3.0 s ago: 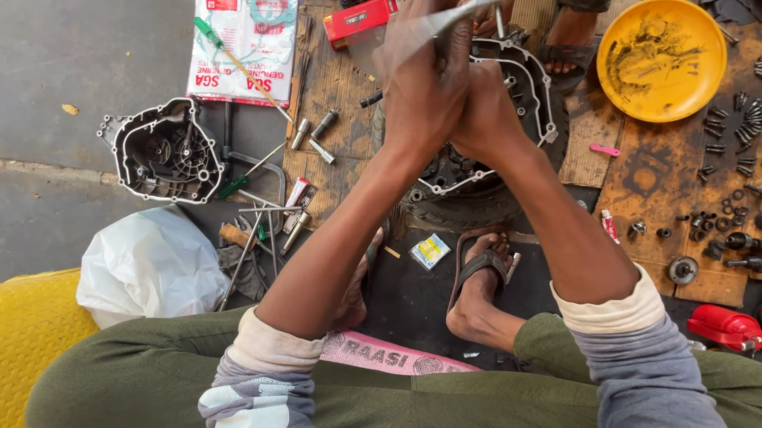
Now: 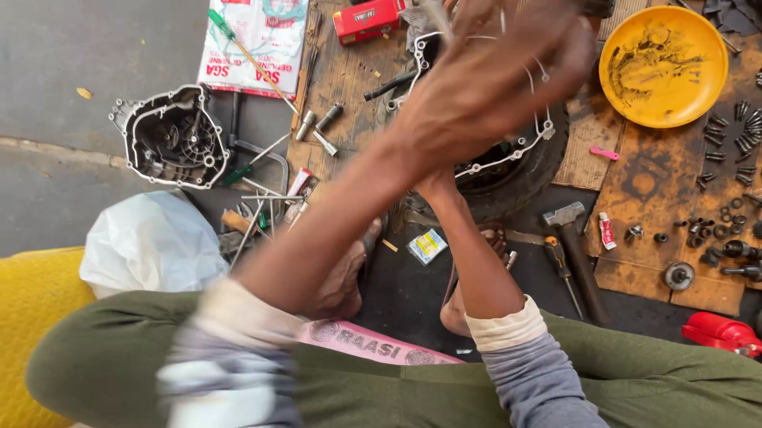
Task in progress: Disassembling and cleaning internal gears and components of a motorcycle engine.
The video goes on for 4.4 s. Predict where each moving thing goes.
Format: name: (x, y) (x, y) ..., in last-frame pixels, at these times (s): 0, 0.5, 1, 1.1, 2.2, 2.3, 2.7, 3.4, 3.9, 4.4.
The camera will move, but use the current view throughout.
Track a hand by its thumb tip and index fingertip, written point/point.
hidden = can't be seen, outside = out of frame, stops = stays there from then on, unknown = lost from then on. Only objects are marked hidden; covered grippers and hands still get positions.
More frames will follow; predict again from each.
T-handle socket wrench: (438, 19) (462, 77) (478, 114) (439, 126) (442, 60) (483, 38) (485, 40) (467, 72) hidden hidden
right hand: (402, 144)/(408, 124) (410, 118)/(416, 100) (410, 120)/(421, 92) (410, 120)/(419, 96) (484, 18)/outside (476, 7)/outside (474, 18)/outside (458, 12)/outside (449, 8)/outside (451, 21)/(474, 4)

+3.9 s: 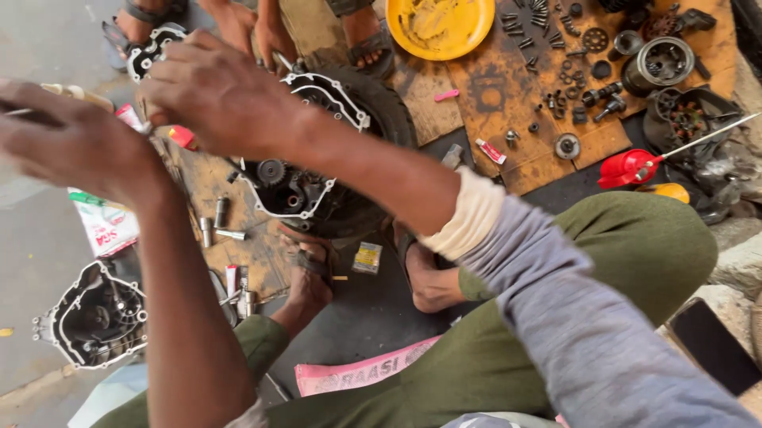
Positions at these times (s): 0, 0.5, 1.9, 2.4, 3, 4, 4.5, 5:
T-handle socket wrench: hidden hidden (152, 228) (285, 283) stops
grey cleaning rag: hidden hidden hidden (567, 272) (553, 234) hidden hidden hidden
engine shaft with gear and bearing: hidden hidden hidden hidden hidden hidden (680, 59) (678, 3)
left hand: (20, 102)/(30, 108) (29, 79)/(56, 114) (179, 235)/(188, 238) (283, 285)/(287, 291) (350, 255)/(347, 248) unknown
right hand: (157, 113)/(162, 99) (171, 118)/(175, 98) (292, 98)/(238, 83) (611, 227)/(615, 227) (568, 235)/(565, 229) unknown

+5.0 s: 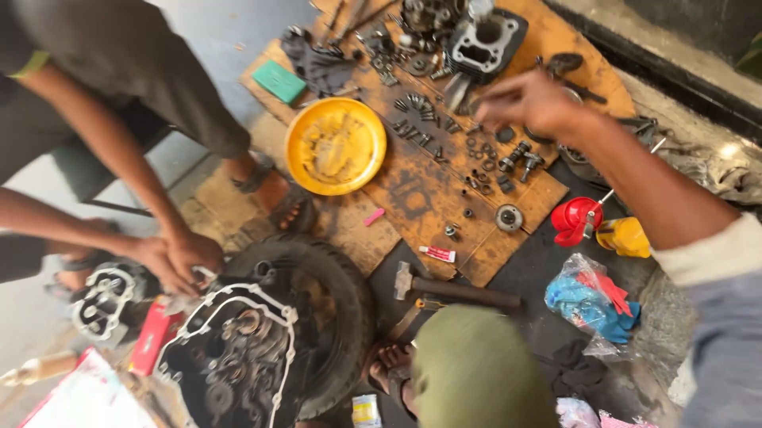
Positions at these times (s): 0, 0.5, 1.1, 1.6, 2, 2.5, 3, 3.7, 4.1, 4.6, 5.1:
engine shaft with gear and bearing: (467, 95) outside outside outside outside outside outside outside outside outside outside
right hand: (480, 118)/(476, 103) outside outside outside outside outside outside outside outside outside (393, 415)/(396, 409)

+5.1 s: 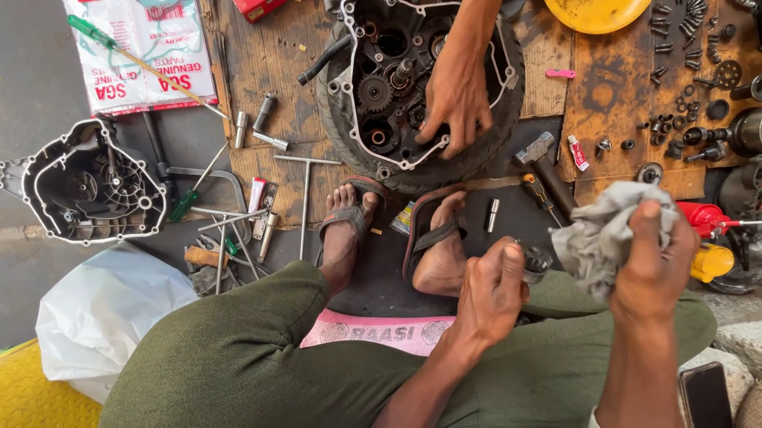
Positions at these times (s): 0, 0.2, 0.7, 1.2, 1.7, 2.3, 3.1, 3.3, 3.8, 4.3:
grey cleaning rag: (607, 235) (528, 255) (604, 230) (571, 272) (474, 275) (518, 265) (600, 277) (573, 301) (563, 313) (585, 313)
engine shaft with gear and bearing: (530, 262) (521, 262) (502, 262) (474, 249) (461, 234) (467, 233) (505, 264) (508, 278) (516, 286) (518, 281)
left hand: (522, 244)/(524, 271) (516, 244)/(518, 278) (485, 240)/(517, 272) (437, 211)/(474, 191) (434, 219)/(469, 193) (433, 212)/(482, 197) (526, 280)/(506, 245) (494, 285)/(500, 248) (492, 295)/(502, 254) (493, 287)/(507, 266)
right hand: (647, 201)/(612, 204) (519, 250)/(526, 242) (602, 213)/(605, 200) (579, 248)/(579, 235) (479, 293)/(473, 257) (501, 280)/(506, 258) (604, 255)/(593, 263) (534, 290)/(538, 255) (519, 320)/(519, 251) (552, 320)/(558, 274)

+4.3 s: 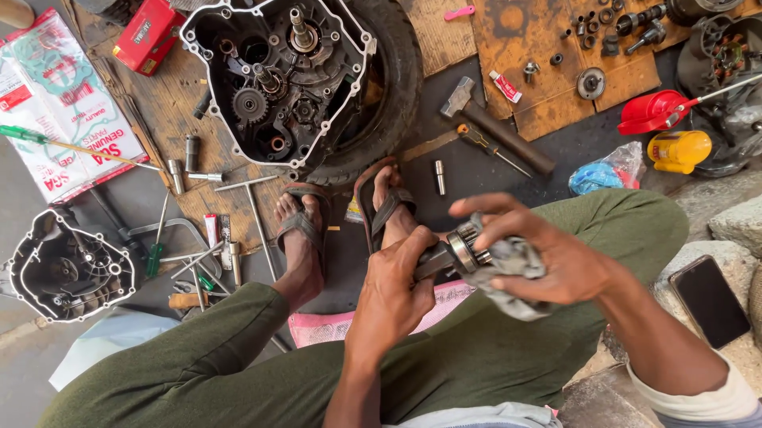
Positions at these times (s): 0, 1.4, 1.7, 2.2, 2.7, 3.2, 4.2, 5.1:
grey cleaning rag: (510, 271) (509, 248) (507, 248) (509, 246) (519, 270) (511, 256) stops
engine shaft with gear and bearing: (450, 253) (465, 269) (466, 270) (466, 270) (459, 268) (453, 265) (462, 269) (461, 269)
left hand: (430, 265)/(433, 242) (428, 289)/(441, 256) (433, 291)/(445, 256) (431, 291)/(444, 257) (428, 288)/(437, 260) (424, 286)/(433, 257) (428, 285)/(439, 254) (428, 290)/(437, 263)
right hand: (482, 286)/(475, 239) (488, 296)/(470, 239) (489, 298)/(467, 244) (493, 297)/(469, 244) (497, 293)/(483, 228) (482, 279)/(472, 224) (485, 297)/(468, 244) (486, 297)/(470, 243)

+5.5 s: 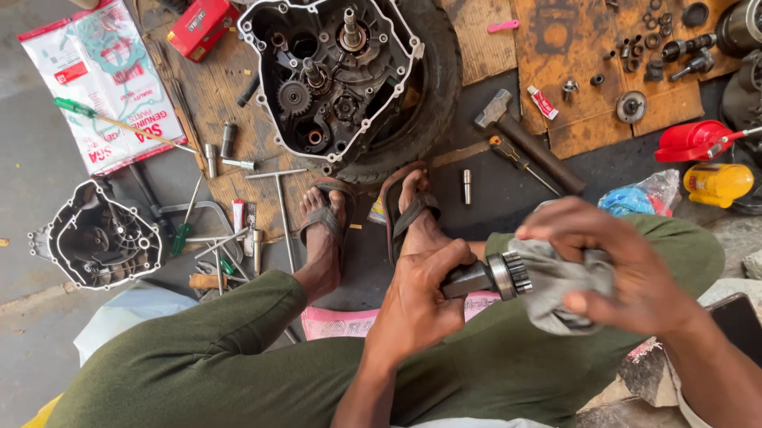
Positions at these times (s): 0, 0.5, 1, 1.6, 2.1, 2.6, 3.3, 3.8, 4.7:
grey cleaning rag: (562, 285) (548, 271) (568, 288) (590, 292) (612, 353) (566, 313) (537, 273) (546, 263) (565, 253)
engine shaft with gear and bearing: (488, 277) (492, 278) (494, 276) (493, 289) (488, 287) (487, 294) (483, 296) (490, 303) (461, 244)
left hand: (456, 294)/(463, 267) (456, 294)/(468, 264) (456, 292)/(469, 266) (453, 299)/(470, 274) (454, 307)/(469, 278) (451, 309)/(464, 279) (450, 300)/(464, 277) (453, 308)/(471, 279) (475, 268)/(472, 246)
right hand: (553, 291)/(544, 239) (522, 278)/(511, 237) (535, 306)/(517, 244) (567, 280)/(560, 256) (588, 301)/(580, 286) (561, 293)/(515, 264) (504, 331)/(497, 267) (516, 332)/(504, 275) (607, 198)/(599, 205)

